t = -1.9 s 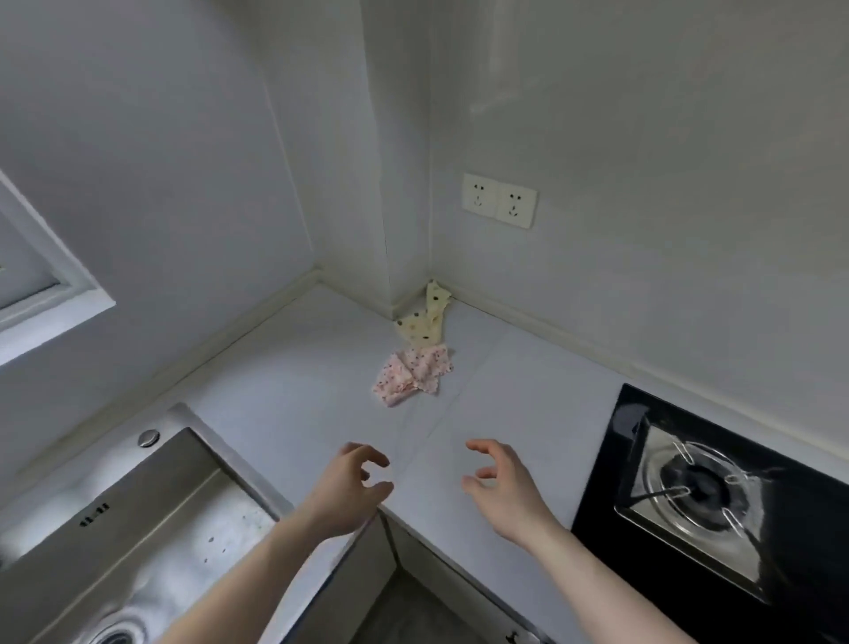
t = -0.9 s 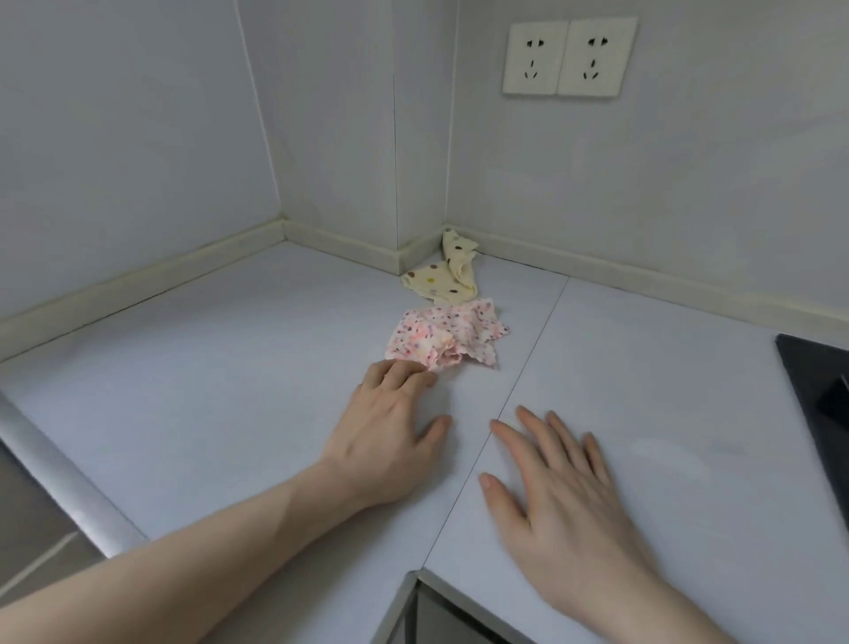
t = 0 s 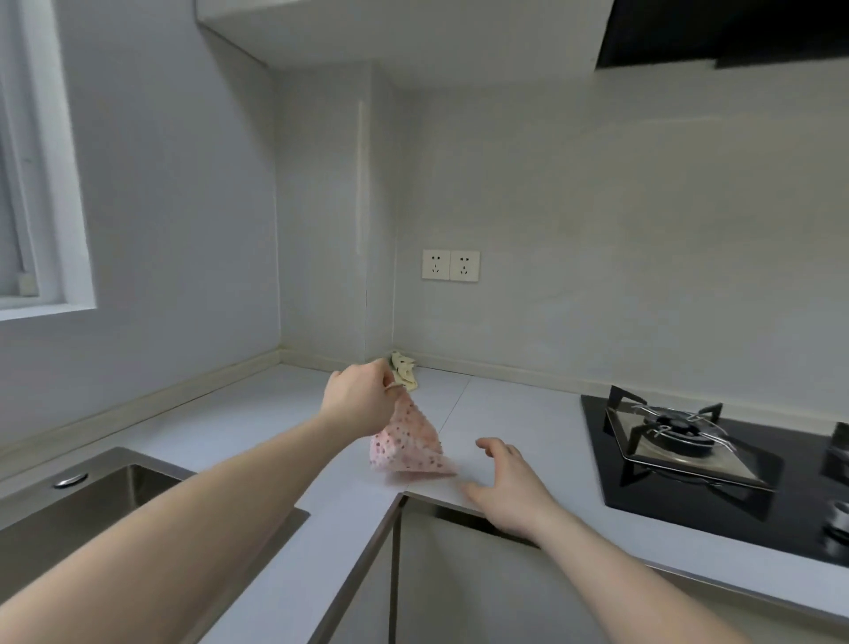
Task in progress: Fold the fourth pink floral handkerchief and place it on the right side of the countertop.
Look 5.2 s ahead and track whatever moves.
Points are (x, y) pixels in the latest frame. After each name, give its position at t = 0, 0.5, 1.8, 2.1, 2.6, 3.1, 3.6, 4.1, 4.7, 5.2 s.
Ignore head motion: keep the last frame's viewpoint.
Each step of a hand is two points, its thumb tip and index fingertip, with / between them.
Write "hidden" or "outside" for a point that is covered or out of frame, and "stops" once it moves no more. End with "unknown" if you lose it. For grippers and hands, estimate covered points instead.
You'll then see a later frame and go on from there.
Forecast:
pink floral handkerchief: (407, 440) (441, 441) (422, 446) (450, 466) (480, 473) (485, 469) (485, 453) (489, 468) (497, 473) (469, 465)
left hand: (398, 381)/(388, 383) (440, 326)/(433, 334) (476, 318)/(436, 325) (444, 343)/(411, 351) (433, 378)/(403, 390) (425, 378)/(424, 395) (433, 399)/(436, 403) (441, 458)/(433, 471) (454, 468)/(456, 468) (428, 448)/(435, 454)
right hand: (465, 479)/(477, 438) (448, 405)/(465, 385) (474, 397)/(476, 412) (524, 419)/(524, 426) (550, 413)/(565, 417) (540, 397)/(542, 402) (552, 417)/(543, 417) (574, 483)/(557, 488) (526, 468)/(551, 463) (472, 422)/(476, 418)

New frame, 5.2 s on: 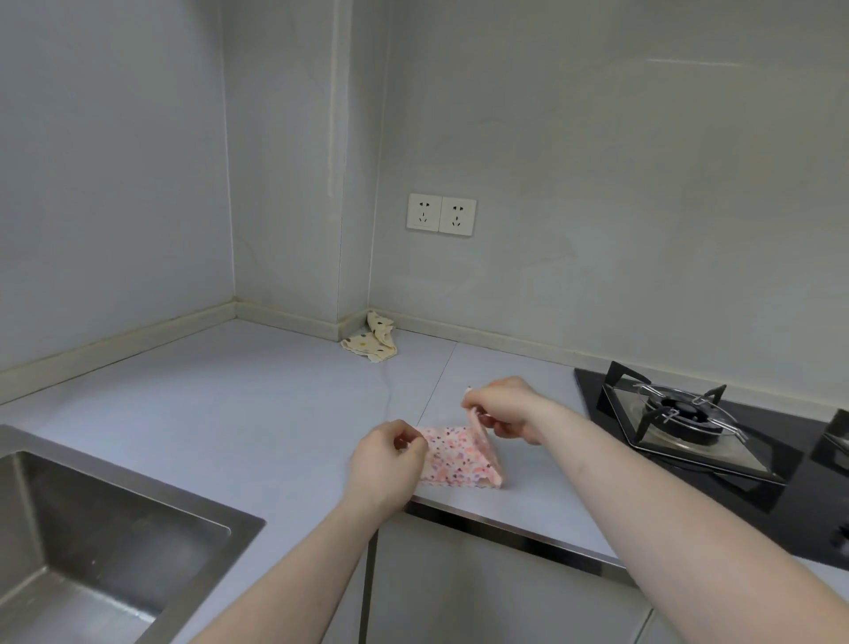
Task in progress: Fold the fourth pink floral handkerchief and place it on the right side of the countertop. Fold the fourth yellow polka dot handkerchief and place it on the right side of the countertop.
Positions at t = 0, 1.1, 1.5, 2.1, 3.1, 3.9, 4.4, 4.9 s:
pink floral handkerchief: (458, 455) (451, 462) (476, 451) (500, 368) outside outside outside outside
left hand: (416, 442)/(424, 449) (406, 436)/(402, 417) (433, 437)/(441, 405) (448, 465)/(443, 465) outside outside outside outside
right hand: (467, 411)/(472, 406) (453, 447)/(461, 425) (471, 441)/(473, 434) (496, 472)/(485, 458) outside outside outside outside

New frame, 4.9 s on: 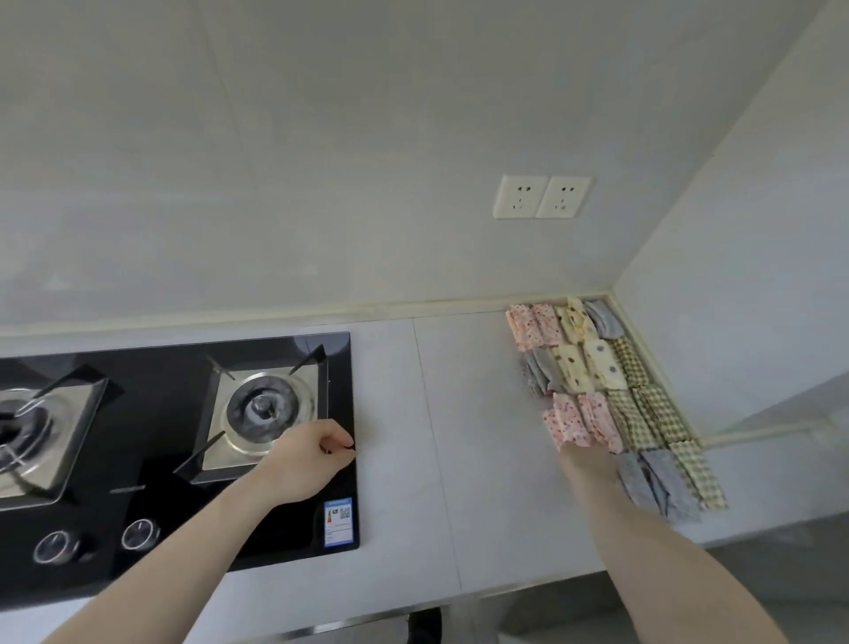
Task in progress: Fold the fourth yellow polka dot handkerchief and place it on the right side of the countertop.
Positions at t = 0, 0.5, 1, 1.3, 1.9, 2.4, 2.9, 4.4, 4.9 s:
pink floral handkerchief: (566, 421) (470, 517) hidden hidden hidden hidden hidden hidden hidden
left hand: (350, 453)/(352, 447) outside outside outside outside outside outside outside outside
right hand: (563, 440)/(572, 451) (179, 547)/(185, 504) outside outside outside outside outside outside outside

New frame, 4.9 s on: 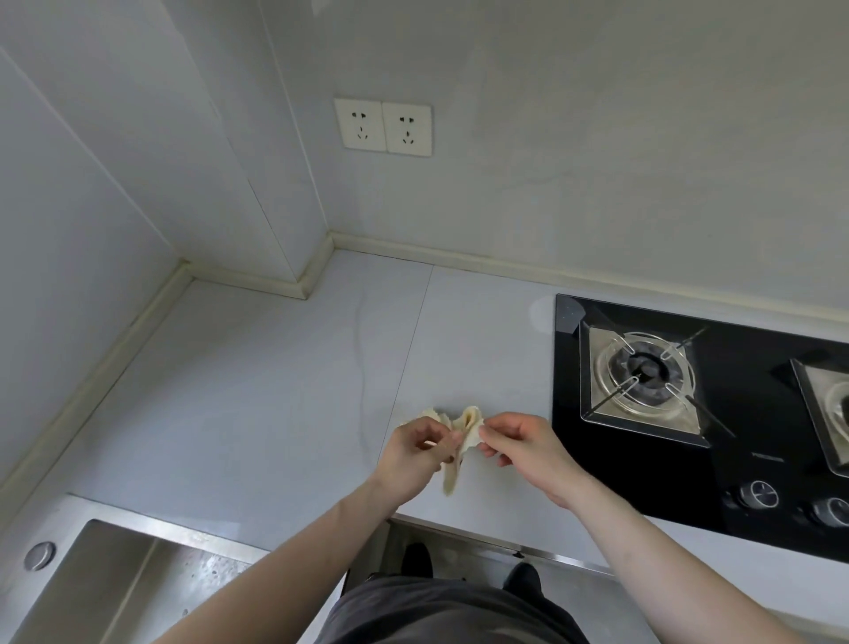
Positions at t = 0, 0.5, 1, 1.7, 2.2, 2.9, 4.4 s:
yellow polka dot handkerchief: (458, 438) (458, 347) (451, 445) (443, 445) (446, 438) (443, 435) (432, 433)
left hand: (459, 434)/(452, 443) (377, 346)/(370, 336) (386, 500)/(401, 484) (401, 456)/(388, 465) (392, 405)/(391, 406) (394, 393)/(395, 392) (401, 420)/(415, 413)
right hand: (482, 430)/(475, 433) (548, 358)/(544, 353) (529, 493)/(538, 477) (497, 493)/(495, 493) (497, 435)/(508, 421) (493, 439)/(503, 441) (459, 422)/(449, 417)

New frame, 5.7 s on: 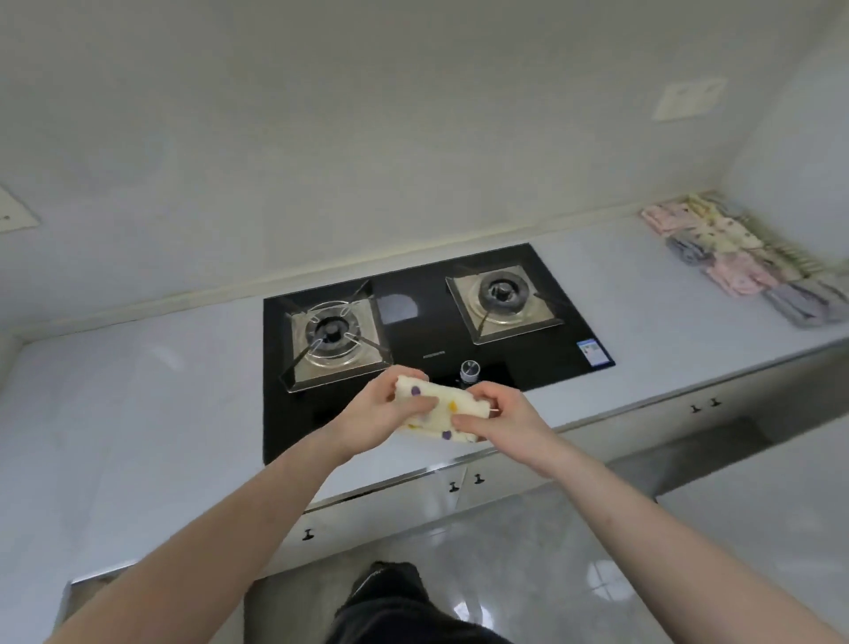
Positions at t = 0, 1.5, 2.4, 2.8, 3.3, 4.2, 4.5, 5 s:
pink floral handkerchief: (730, 276) (771, 254) (724, 190) (710, 196) (721, 195) stops
yellow polka dot handkerchief: (442, 409) (706, 225) (688, 204) (690, 203) (722, 185) stops
pink floral handkerchief: (753, 271) (753, 271) (753, 271) (753, 271) (753, 271) (720, 229) (718, 232) (753, 208)
yellow polka dot handkerchief: (738, 232) (738, 232) (738, 232) (738, 232) (755, 228) (736, 225) (734, 224) (746, 224)
left hand: (436, 401)/(430, 378) (687, 235)/(673, 234) (670, 209)/(660, 208) (673, 203)/(657, 207) (766, 242)/(755, 235) (707, 226)/(697, 225) (705, 234)/(692, 236) (804, 251)/(773, 259)
right hand: (452, 423)/(457, 405) (769, 274)/(767, 275) (713, 194)/(713, 196) (706, 192)/(705, 201) (766, 229)/(767, 230) (740, 230)/(742, 226) (733, 233)/(736, 230) (818, 252)/(813, 249)

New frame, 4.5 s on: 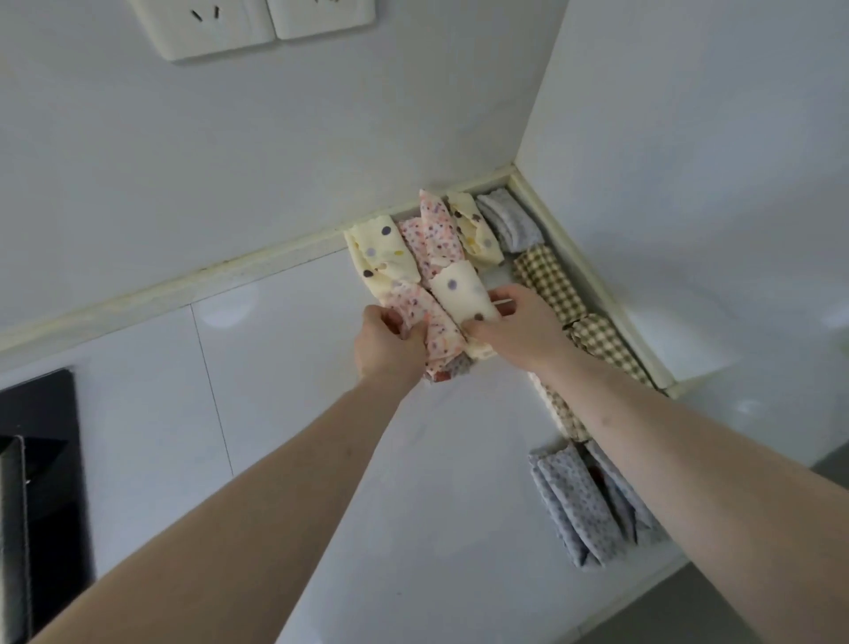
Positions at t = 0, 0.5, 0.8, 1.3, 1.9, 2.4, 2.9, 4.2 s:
yellow polka dot handkerchief: (464, 303) (480, 311) stops
green checked handkerchief: (561, 409) (561, 409) (569, 381) (430, 250) (390, 238) stops
green checked handkerchief: (609, 347) (599, 349) (602, 368) (539, 259) (435, 228) stops
green checked handkerchief: (675, 470) (675, 470) (675, 470) (675, 470) (675, 470) (675, 470) (671, 452) (481, 298)
gray dotted handkerchief: (578, 505) (578, 505) (578, 505) (578, 505) (578, 505) (578, 505) (583, 514) (425, 314)
left hand: (420, 318)/(398, 321) (577, 387)/(533, 382) (585, 363)/(552, 384) (427, 233)/(414, 260) (373, 213)/(344, 227) (502, 430)/(472, 408) (581, 486)/(546, 483) (415, 290)/(364, 286)
right hand: (464, 322)/(485, 300) (617, 360)/(616, 339) (597, 386)/(610, 364) (527, 266)/(539, 251) (440, 212)/(468, 199) (599, 382)/(608, 365) (688, 474)/(704, 458) (570, 293)/(572, 296)

